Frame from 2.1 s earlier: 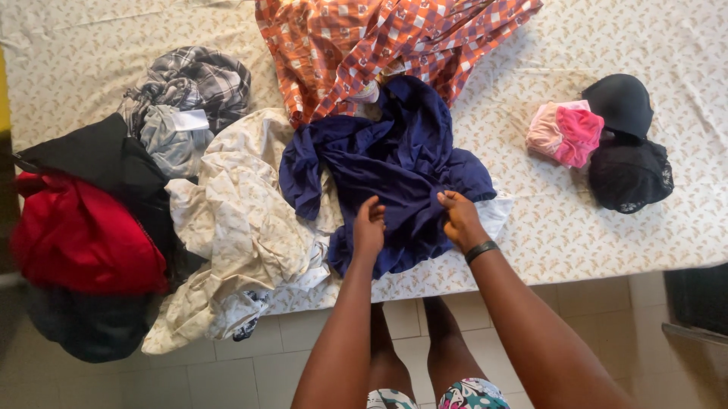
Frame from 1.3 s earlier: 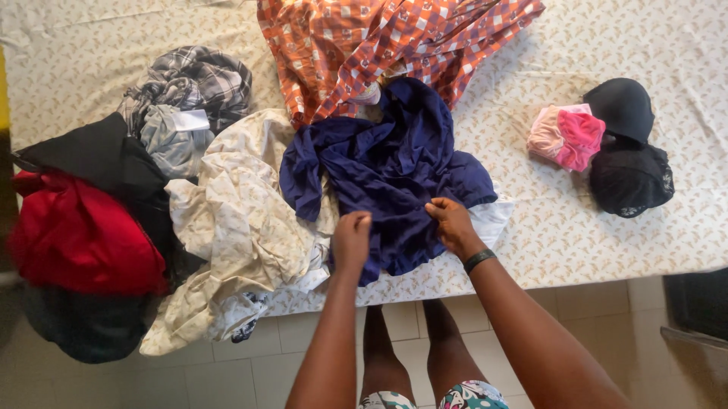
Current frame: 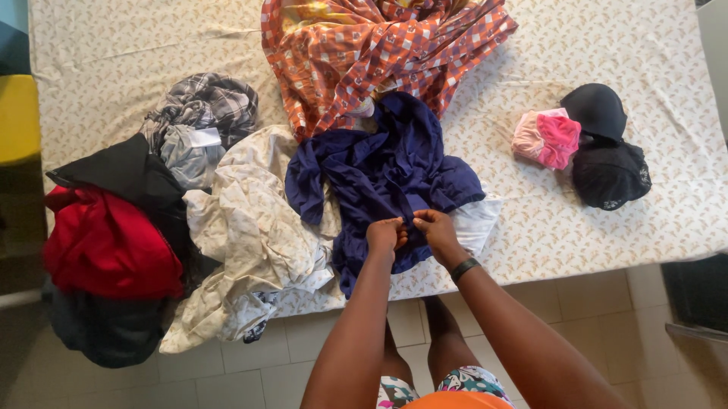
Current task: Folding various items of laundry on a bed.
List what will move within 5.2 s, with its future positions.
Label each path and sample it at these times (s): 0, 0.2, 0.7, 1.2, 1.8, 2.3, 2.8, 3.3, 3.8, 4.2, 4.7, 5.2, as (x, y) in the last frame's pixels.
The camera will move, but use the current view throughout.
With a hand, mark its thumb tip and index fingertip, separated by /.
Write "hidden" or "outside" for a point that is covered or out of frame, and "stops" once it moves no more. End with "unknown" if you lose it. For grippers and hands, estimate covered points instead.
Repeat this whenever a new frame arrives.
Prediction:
left hand: (400, 218)/(403, 221) (400, 218)/(403, 220) (400, 221)/(403, 223) (400, 214)/(400, 225) (394, 220)/(383, 214) (398, 236)/(372, 211) (379, 226)/(371, 224) (386, 227)/(379, 227) (390, 211)/(388, 214) stops
right hand: (414, 219)/(412, 216) (413, 220)/(410, 217) (412, 219)/(408, 219) (406, 224)/(409, 224) (401, 223)/(401, 223) (386, 215)/(400, 219) (401, 220)/(405, 216) (403, 218)/(403, 221) (399, 211)/(403, 206) (400, 209)/(403, 204) (400, 208)/(400, 207) (400, 212)/(399, 211)

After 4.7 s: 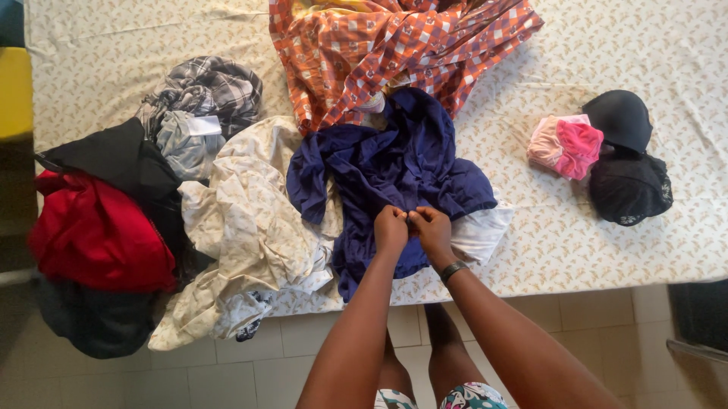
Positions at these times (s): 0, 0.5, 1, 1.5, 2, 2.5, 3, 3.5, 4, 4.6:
left hand: (404, 213)/(401, 215) (405, 214)/(404, 215) (405, 213)/(402, 218) (398, 214)/(403, 218) (408, 223)/(404, 225) (389, 200)/(387, 196) (383, 211)/(378, 213) (393, 192)/(393, 194) (396, 188)/(395, 191) (403, 197)/(399, 199)
right hand: (412, 212)/(413, 210) (412, 216)/(411, 215) (409, 219)/(410, 218) (411, 216)/(408, 215) (418, 201)/(418, 213) (400, 215)/(405, 220) (405, 212)/(407, 212) (403, 194)/(406, 191) (412, 188)/(405, 195) (406, 203)/(408, 203)

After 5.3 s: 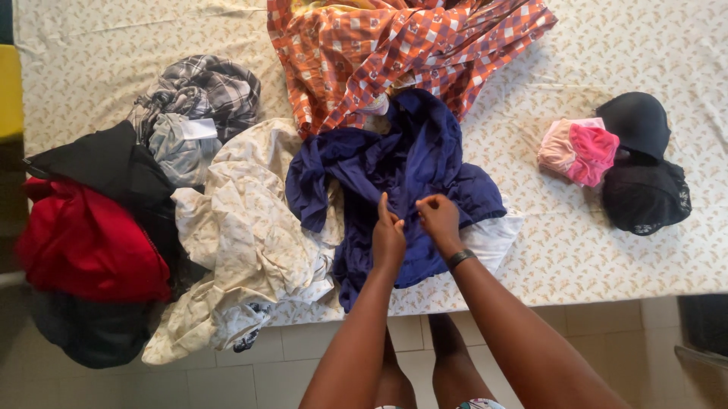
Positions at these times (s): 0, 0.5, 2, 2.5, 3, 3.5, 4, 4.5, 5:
left hand: (401, 222)/(384, 194) (410, 224)/(399, 201) (410, 190)/(406, 194) (415, 184)/(415, 186) (418, 189)/(417, 192) (419, 198)/(416, 205) (412, 206)/(409, 205) (406, 211)/(409, 205) (414, 195)/(413, 199)
right hand: (416, 201)/(420, 205) (418, 209)/(419, 197) (429, 192)/(431, 187) (427, 188)/(430, 182) (430, 192)/(433, 185) (422, 206)/(432, 197) (436, 200)/(437, 200) (429, 204)/(426, 199) (423, 206)/(424, 200)

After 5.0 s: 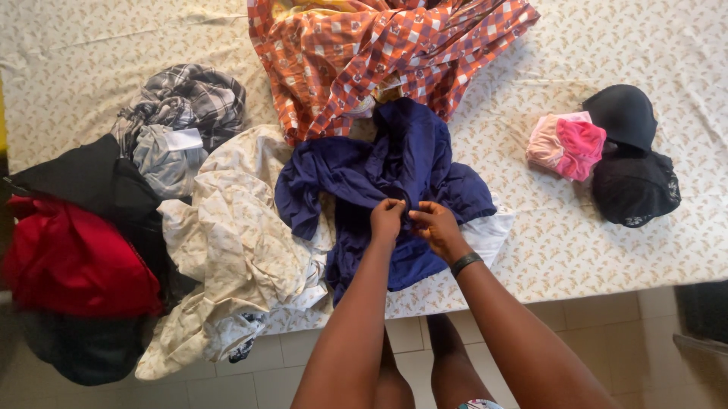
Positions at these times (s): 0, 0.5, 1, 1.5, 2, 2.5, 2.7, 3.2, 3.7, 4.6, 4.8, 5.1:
left hand: (404, 200)/(403, 204) (407, 210)/(402, 210) (406, 192)/(404, 193) (405, 198)/(407, 201) (407, 201)/(409, 204) (403, 199)/(404, 203) (407, 201)/(407, 205) (411, 204)/(409, 205) (411, 203)/(409, 206) (408, 205)/(408, 212) (409, 211)/(406, 215) (425, 226)/(421, 224)
right hand: (412, 212)/(413, 205) (424, 202)/(424, 197) (424, 198)/(424, 191) (427, 197)/(425, 191) (421, 208)/(422, 191) (430, 199)/(429, 193) (430, 194)/(426, 197) (423, 199)/(418, 199) (418, 202)/(418, 200) (418, 206)/(416, 206) (421, 209)/(420, 212) (419, 192)/(423, 197)

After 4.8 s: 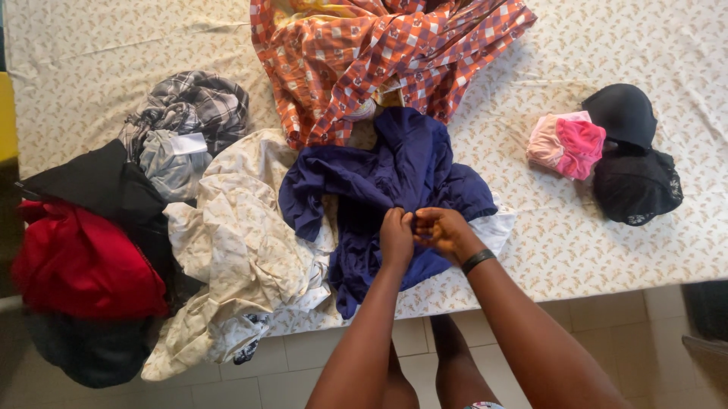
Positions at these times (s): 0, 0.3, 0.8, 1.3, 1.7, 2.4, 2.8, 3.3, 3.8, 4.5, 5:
navy blue button-up shirt: (388, 203) (389, 206) (392, 205) (401, 204) (400, 208) (396, 244) (387, 267) (389, 296) (370, 309) (376, 310) (369, 329)
left hand: (409, 213)/(406, 216) (425, 227)/(421, 225) (392, 188)/(390, 171) (412, 197)/(410, 198) (391, 169)/(392, 172) (374, 211)/(377, 203) (355, 251)/(357, 243) (349, 282)/(359, 273) (284, 235)/(294, 224) (354, 252)/(363, 255) (347, 287)/(356, 283)
right hand: (421, 211)/(420, 213) (419, 194)/(423, 199) (453, 193)/(445, 194) (467, 201)/(461, 198) (487, 197)/(471, 195) (461, 227)/(477, 209) (469, 225)/(468, 226) (395, 243)/(404, 256) (411, 279)/(393, 260) (398, 283)/(387, 271) (418, 264)/(417, 269)

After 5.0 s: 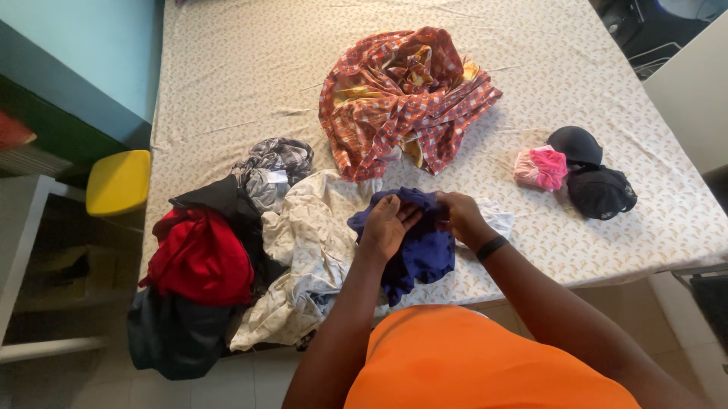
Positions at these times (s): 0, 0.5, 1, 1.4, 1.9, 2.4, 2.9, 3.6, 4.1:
left hand: (395, 197)/(400, 198) (397, 212)/(398, 216) (398, 214)/(399, 218) (386, 210)/(388, 212) (401, 205)/(402, 208) stops
right hand: (439, 192)/(438, 200) (423, 223)/(427, 234) (418, 237)/(419, 242) (445, 187)/(446, 187) (419, 199)/(413, 191) (411, 207)/(411, 202) (413, 206)/(411, 205) (410, 209)/(408, 208) (409, 208)/(417, 206)

